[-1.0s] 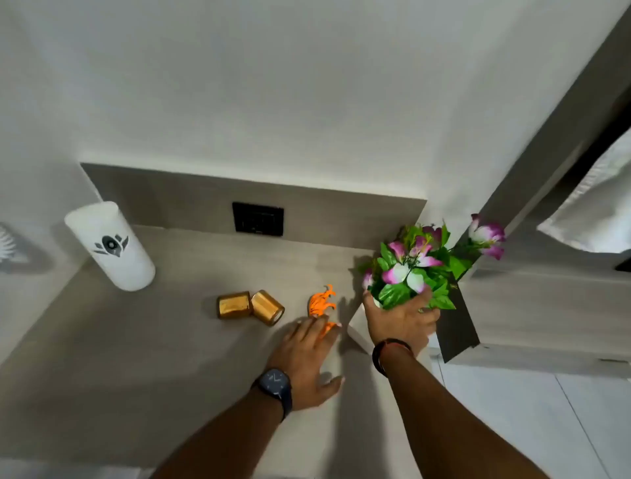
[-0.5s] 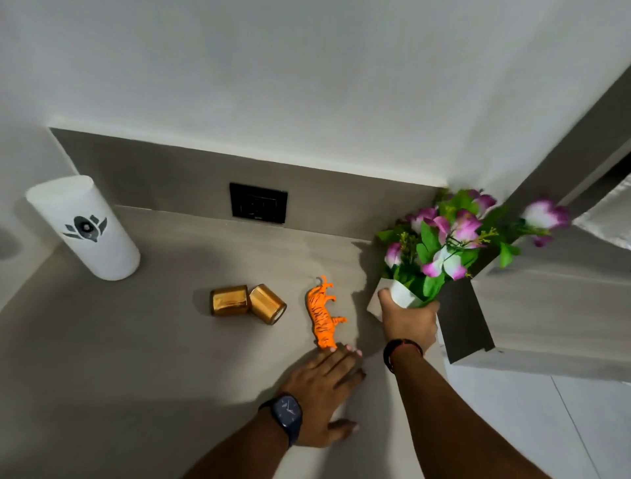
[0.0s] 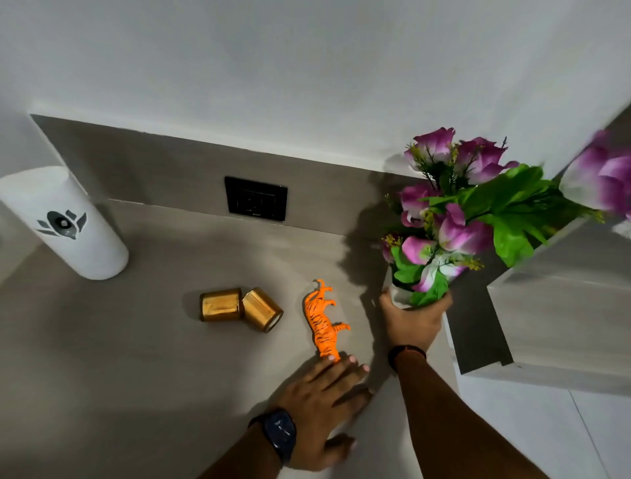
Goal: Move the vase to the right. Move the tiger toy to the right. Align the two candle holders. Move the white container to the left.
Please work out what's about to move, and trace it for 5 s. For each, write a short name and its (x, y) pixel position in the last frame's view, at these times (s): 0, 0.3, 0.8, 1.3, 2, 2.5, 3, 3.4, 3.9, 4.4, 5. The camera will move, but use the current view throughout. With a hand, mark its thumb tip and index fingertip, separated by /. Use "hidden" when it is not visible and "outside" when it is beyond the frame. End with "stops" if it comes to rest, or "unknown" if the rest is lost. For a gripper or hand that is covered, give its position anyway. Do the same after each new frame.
orange tiger toy: (321, 323) (321, 323) (321, 323) (320, 312) (339, 302) (342, 307) stops
gold candle holder: (221, 305) (221, 305) (221, 305) (221, 305) (221, 305) (221, 305) (232, 296) (230, 277) stops
gold candle holder: (261, 309) (261, 309) (261, 309) (261, 309) (261, 309) (261, 309) (271, 286) (283, 276) (278, 276) stops
white container with black emblem: (65, 225) (65, 225) (65, 225) (65, 225) (65, 225) (65, 225) (65, 225) (65, 225) (65, 225) (68, 222) (74, 180)
left hand: (354, 442)/(369, 388) (351, 445)/(371, 385) (346, 451)/(350, 407) (324, 403)/(305, 339) (326, 402)/(308, 335) (242, 341)/(245, 317) (236, 305)/(228, 287) (245, 289)/(229, 266) (180, 270)/(151, 266) (126, 254)/(54, 239) (120, 208)/(72, 194)
right hand: (385, 288)/(439, 283) (378, 309)/(413, 303) (377, 316)/(401, 326) (306, 318)/(323, 304) (345, 275)/(329, 308) (281, 289)/(291, 266) (253, 304)/(272, 285) (264, 287)/(285, 269) (196, 286)/(220, 254) (143, 338)/(159, 292) (142, 328)/(158, 285)

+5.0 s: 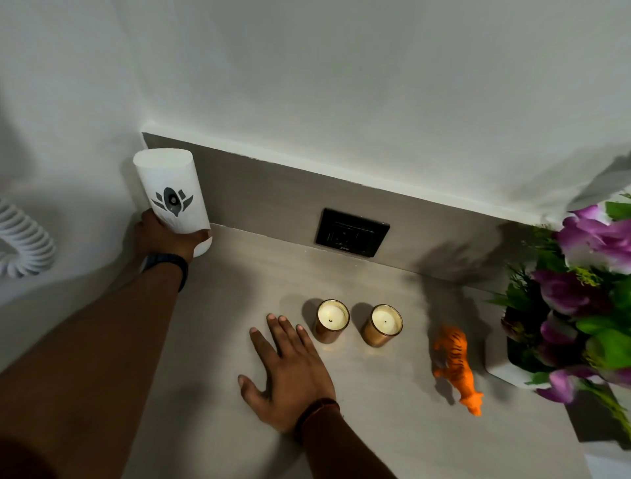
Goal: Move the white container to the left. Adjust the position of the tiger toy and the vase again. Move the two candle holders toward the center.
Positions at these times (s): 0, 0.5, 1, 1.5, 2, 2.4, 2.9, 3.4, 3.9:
white vase with purple flowers: (554, 326) (554, 326) (554, 326) (554, 326) (554, 326) (562, 331) (546, 302) (562, 302) (562, 302)
orange tiger toy: (457, 367) (457, 367) (457, 367) (457, 367) (457, 367) (463, 357) (457, 310) stops
left hand: (213, 232)/(166, 214) (218, 235)/(164, 208) (270, 207)/(197, 148) (377, 169)/(304, 71) (461, 402)/(424, 347) (505, 399)/(455, 335) (479, 339)/(460, 313) (464, 317)/(439, 283) (351, 350)/(306, 290)
right hand: (241, 373)/(254, 322) (242, 373)/(255, 321) (286, 274)/(306, 245) (460, 224)/(484, 186) (512, 406)/(533, 411) (496, 366)/(538, 351) (487, 344)/(506, 348) (504, 335)/(550, 349) (356, 349)/(391, 315)

